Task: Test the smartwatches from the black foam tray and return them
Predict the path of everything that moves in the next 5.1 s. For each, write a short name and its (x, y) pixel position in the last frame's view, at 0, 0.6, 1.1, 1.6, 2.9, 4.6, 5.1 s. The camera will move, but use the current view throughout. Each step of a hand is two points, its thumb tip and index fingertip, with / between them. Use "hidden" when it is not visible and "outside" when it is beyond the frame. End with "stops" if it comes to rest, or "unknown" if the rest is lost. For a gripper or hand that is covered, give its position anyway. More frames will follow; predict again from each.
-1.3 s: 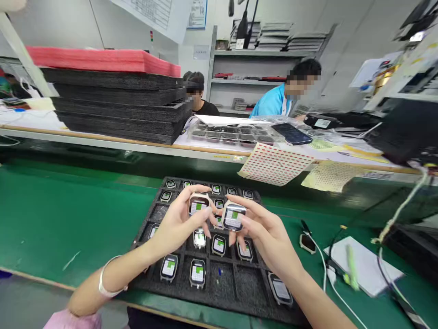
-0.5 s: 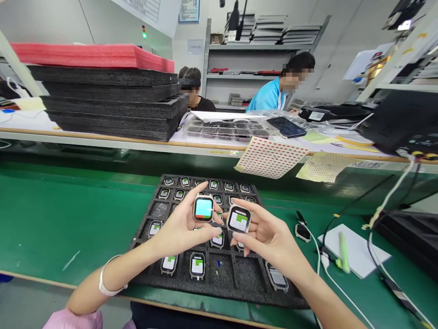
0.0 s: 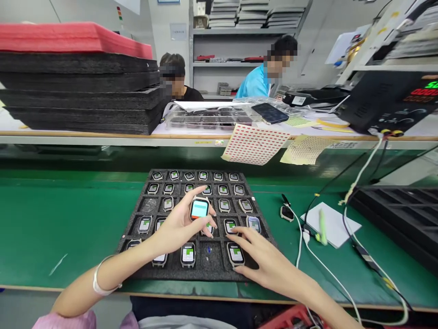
smartwatch with lit screen: (200, 209) (206, 213) (205, 214) (208, 214) (218, 255) (217, 260) (217, 260)
smartwatch with lit screen: (259, 254) (262, 255) (266, 260) (256, 215) (231, 191) hidden hidden
left hand: (212, 218)/(208, 187) (222, 226)/(212, 189) (218, 223)/(214, 193) (221, 223)/(219, 194) (219, 270)/(222, 251) (220, 274)/(217, 254) (221, 273)/(216, 253)
right hand: (240, 264)/(227, 238) (262, 261)/(254, 249) (273, 267)/(254, 245) (253, 221)/(250, 197) (231, 185)/(225, 178) unknown

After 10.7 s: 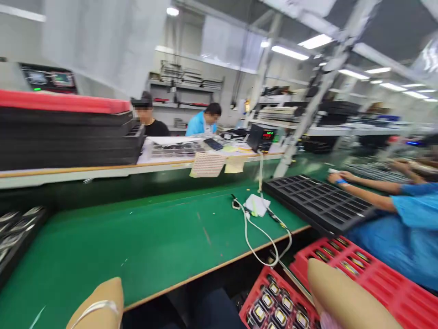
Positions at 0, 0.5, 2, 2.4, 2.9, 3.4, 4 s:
empty black foam tray: (318, 201) (318, 201) (322, 190) (322, 193) (319, 200) (322, 208) (326, 204)
black foam tray of unlit watches: hidden (320, 210) (324, 210) (339, 218) (353, 231) (331, 229) (312, 255)

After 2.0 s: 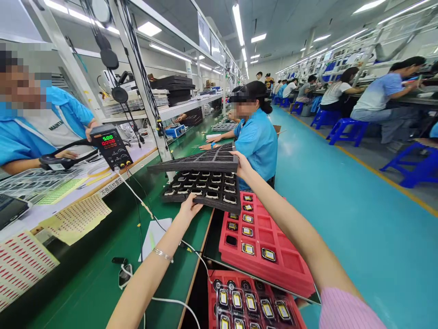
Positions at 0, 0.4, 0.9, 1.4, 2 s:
empty black foam tray: (198, 161) (199, 165) (201, 172) (204, 181) (196, 191)
black foam tray of unlit watches: (203, 188) (208, 205) (212, 261) (177, 328) outside
left hand: (193, 193)/(195, 195) (200, 218)/(199, 218) (186, 280)/(187, 274) outside outside
right hand: (228, 150)/(224, 151) (231, 149)/(227, 151) (226, 166)/(222, 167) (229, 185)/(227, 191) (229, 230)/(229, 229)

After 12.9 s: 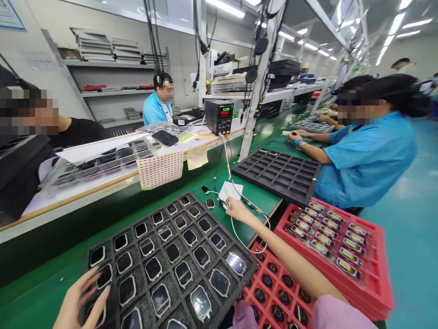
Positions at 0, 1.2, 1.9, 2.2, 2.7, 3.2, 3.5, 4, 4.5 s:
white charging cable with black dock: (248, 219) (118, 279) (124, 286) (123, 302) (125, 308) (133, 314) (128, 303) (121, 311) (128, 308)
smartwatch with dark screen: (97, 255) (94, 245) (107, 247) (110, 252) (109, 258) (106, 270) (105, 238) (94, 251) (94, 251)
right hand: (222, 206)/(223, 202) (91, 253)/(88, 248) (106, 253)/(93, 246) (113, 255)/(97, 251) (109, 265)/(97, 257) (107, 277)/(94, 270) (100, 248)/(94, 243) (115, 243)/(109, 240) (116, 245)/(109, 241)

